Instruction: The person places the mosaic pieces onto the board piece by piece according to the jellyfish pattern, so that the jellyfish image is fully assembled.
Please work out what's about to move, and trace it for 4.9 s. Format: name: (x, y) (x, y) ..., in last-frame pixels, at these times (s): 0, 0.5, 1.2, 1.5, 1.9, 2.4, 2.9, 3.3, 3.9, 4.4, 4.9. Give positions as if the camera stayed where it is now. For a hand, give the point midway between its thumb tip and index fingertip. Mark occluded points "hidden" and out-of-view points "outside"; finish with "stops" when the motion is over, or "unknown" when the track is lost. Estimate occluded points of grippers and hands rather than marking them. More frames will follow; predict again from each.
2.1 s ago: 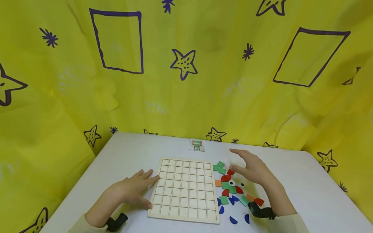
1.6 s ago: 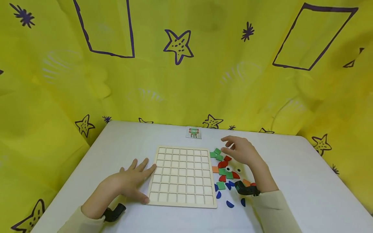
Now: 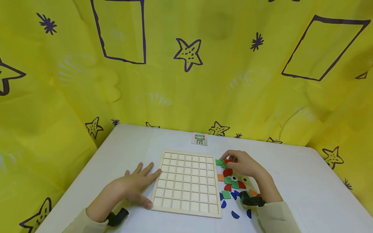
red quarter-circle tile: (228, 161) (212, 162) (204, 154) (202, 165) stops
right hand: (228, 162) (215, 163) (208, 154) (206, 163) (206, 167) (214, 160) (226, 156) (226, 157) (226, 160) (226, 159) (224, 152)

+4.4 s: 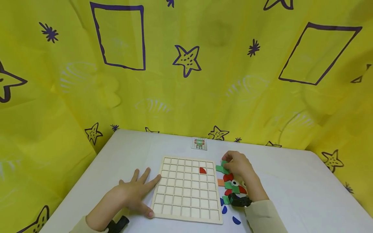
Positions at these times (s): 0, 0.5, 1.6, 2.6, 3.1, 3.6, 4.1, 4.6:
green square tile: (224, 163) (222, 158) (198, 169) (195, 170) stops
green square tile: (219, 168) (219, 168) (219, 168) (219, 168) (219, 168) (219, 168) (219, 167) (216, 161)
right hand: (226, 164) (224, 157) (202, 168) (198, 171) (202, 167) (220, 167) (221, 168) (218, 161)

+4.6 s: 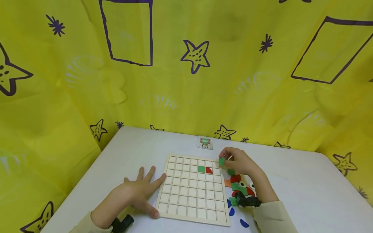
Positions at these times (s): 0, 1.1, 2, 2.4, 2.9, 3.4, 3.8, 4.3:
green square tile: (222, 161) (201, 169) (193, 168) stops
green square tile: (231, 172) (231, 172) (231, 172) (231, 172) (231, 172) (229, 170) (227, 167) (224, 165)
right hand: (225, 161) (206, 168) (202, 172) (205, 164) (223, 161) (230, 170) (229, 170) (225, 165)

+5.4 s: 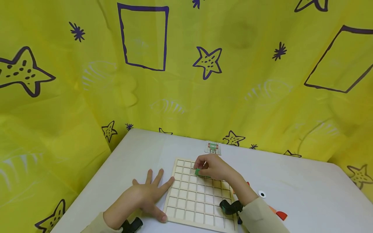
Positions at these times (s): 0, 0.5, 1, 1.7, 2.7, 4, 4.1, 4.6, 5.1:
red quarter-circle tile: (242, 186) (242, 186) (242, 186) (242, 186) (244, 186) (225, 169) (216, 168) (190, 169) (186, 171)
right hand: (200, 172) (196, 171) (197, 172) (239, 180) (240, 183) (227, 169) (221, 167) (194, 169) (189, 171)

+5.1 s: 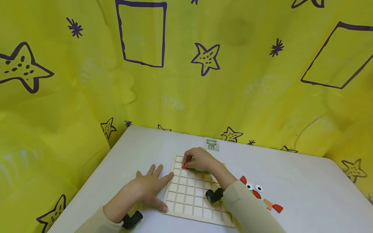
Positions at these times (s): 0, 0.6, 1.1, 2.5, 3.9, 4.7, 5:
orange square tile: (234, 185) (234, 185) (234, 185) (223, 173) (215, 178) stops
right hand: (187, 166) (221, 164) (240, 174) (226, 173) (220, 180) (228, 171) (242, 175)

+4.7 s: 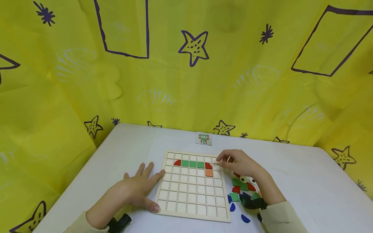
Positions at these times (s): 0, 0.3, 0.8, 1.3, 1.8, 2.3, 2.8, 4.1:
red quarter-circle tile: (237, 174) (237, 174) (235, 171) (228, 168) (220, 171) (216, 172) (210, 177) (208, 180)
right hand: (222, 165) (236, 168) (238, 173) (229, 172) (222, 172) (217, 174) (213, 177) (210, 181)

